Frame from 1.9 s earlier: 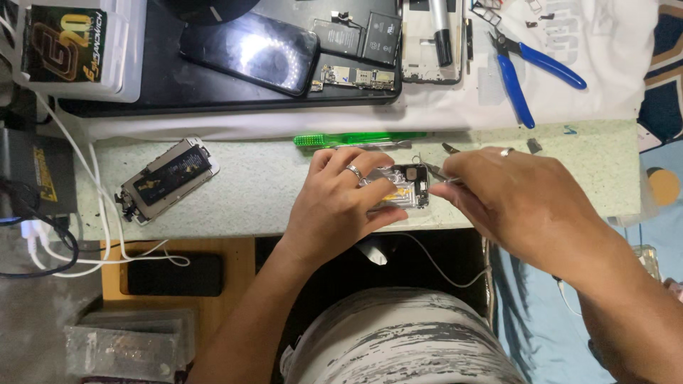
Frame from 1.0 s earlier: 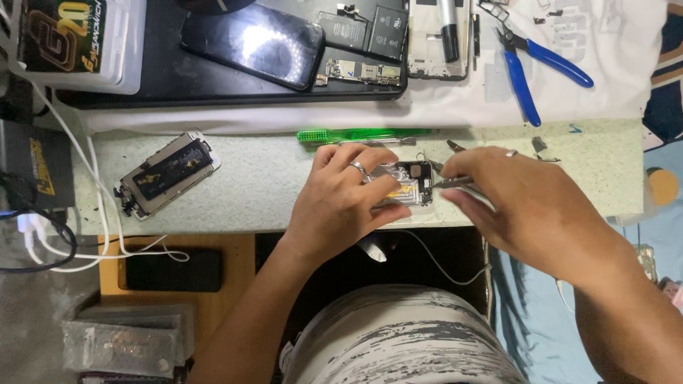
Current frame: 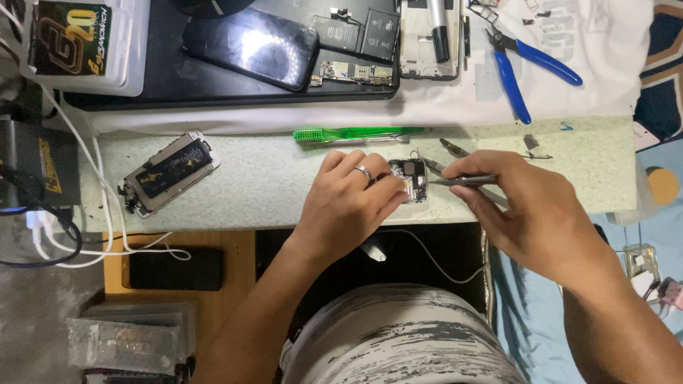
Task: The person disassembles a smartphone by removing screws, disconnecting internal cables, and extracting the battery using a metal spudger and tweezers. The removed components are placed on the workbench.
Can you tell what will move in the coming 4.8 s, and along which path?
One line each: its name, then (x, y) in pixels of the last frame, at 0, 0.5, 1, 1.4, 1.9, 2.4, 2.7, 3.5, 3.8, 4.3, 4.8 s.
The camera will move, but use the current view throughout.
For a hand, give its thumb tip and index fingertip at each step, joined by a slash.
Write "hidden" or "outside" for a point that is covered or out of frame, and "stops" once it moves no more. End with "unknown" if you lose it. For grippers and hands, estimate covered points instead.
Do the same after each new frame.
silver precision screwdriver: (467, 180) (474, 175) (468, 173) (464, 164) (445, 174) (443, 178) (454, 180) (472, 169) (470, 165) (466, 168) (485, 176)
left hand: (406, 198)/(396, 190) (414, 194)/(409, 194) (413, 195)/(411, 192) (411, 197)/(408, 196) (412, 199)/(409, 197) (414, 186)/(412, 179) (470, 105)/(461, 98) (419, 168)/(418, 155) (407, 211)/(400, 187) (405, 215)/(393, 193) (412, 204)/(406, 183)
right hand: (454, 194)/(462, 166) (463, 185)/(477, 159) (452, 185)/(458, 160) (445, 179)/(460, 155) (447, 185)/(448, 171) (445, 187)/(449, 170) (450, 190)/(463, 175) (463, 178)/(473, 158) (454, 175)/(468, 149) (450, 179)/(461, 149) (471, 183)/(493, 155)

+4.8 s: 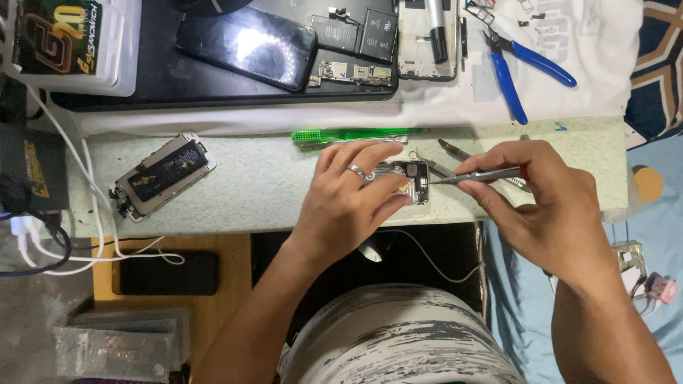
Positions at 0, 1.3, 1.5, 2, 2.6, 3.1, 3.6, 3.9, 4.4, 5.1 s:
silver precision screwdriver: (480, 176) (435, 190) (455, 180) (456, 187) (453, 189) (453, 189) (461, 187) stops
left hand: (407, 204)/(401, 183) (407, 199)/(402, 198) stops
right hand: (466, 182)/(488, 154) (449, 202)/(444, 182) (449, 190)/(462, 175) (453, 198)/(457, 178) (455, 201)/(460, 182) (454, 202)/(458, 181) (447, 196)/(464, 183) (454, 195)/(471, 183) (450, 196)/(466, 180) (446, 195)/(464, 176)

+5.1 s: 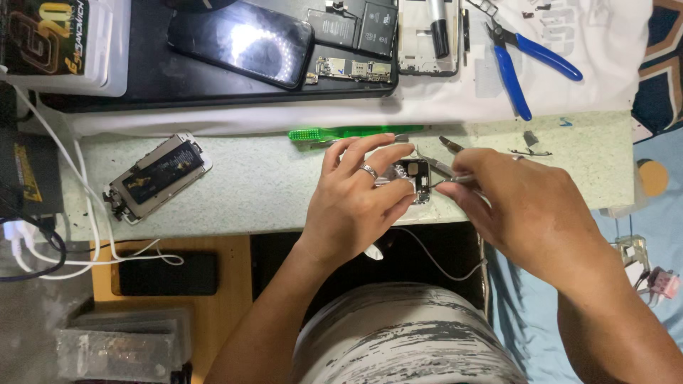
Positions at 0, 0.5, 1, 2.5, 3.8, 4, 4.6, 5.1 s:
silver precision screwdriver: (461, 179) (458, 181) (479, 186) (471, 187) (449, 180) (452, 179) (447, 186) (466, 185)
right hand: (446, 191)/(464, 172) (446, 193)/(451, 168) (463, 194)/(486, 164) (452, 199)/(466, 177) (435, 195)/(450, 169) (438, 200)/(447, 173) (438, 199)/(441, 174) (450, 198)/(461, 172)

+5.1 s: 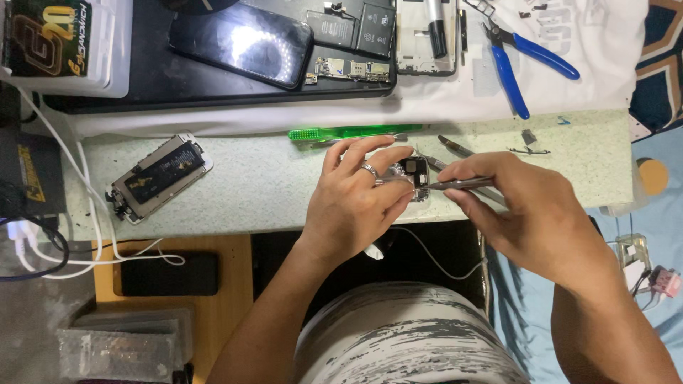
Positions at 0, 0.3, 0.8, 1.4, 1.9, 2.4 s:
silver precision screwdriver: (465, 183) (469, 187) (469, 187) (475, 196) (436, 203) (458, 200)
right hand: (449, 197)/(460, 171) (450, 198)/(471, 173) (449, 196)/(472, 173) (457, 208)/(473, 186) (453, 222)/(451, 204) (453, 214)/(459, 194)

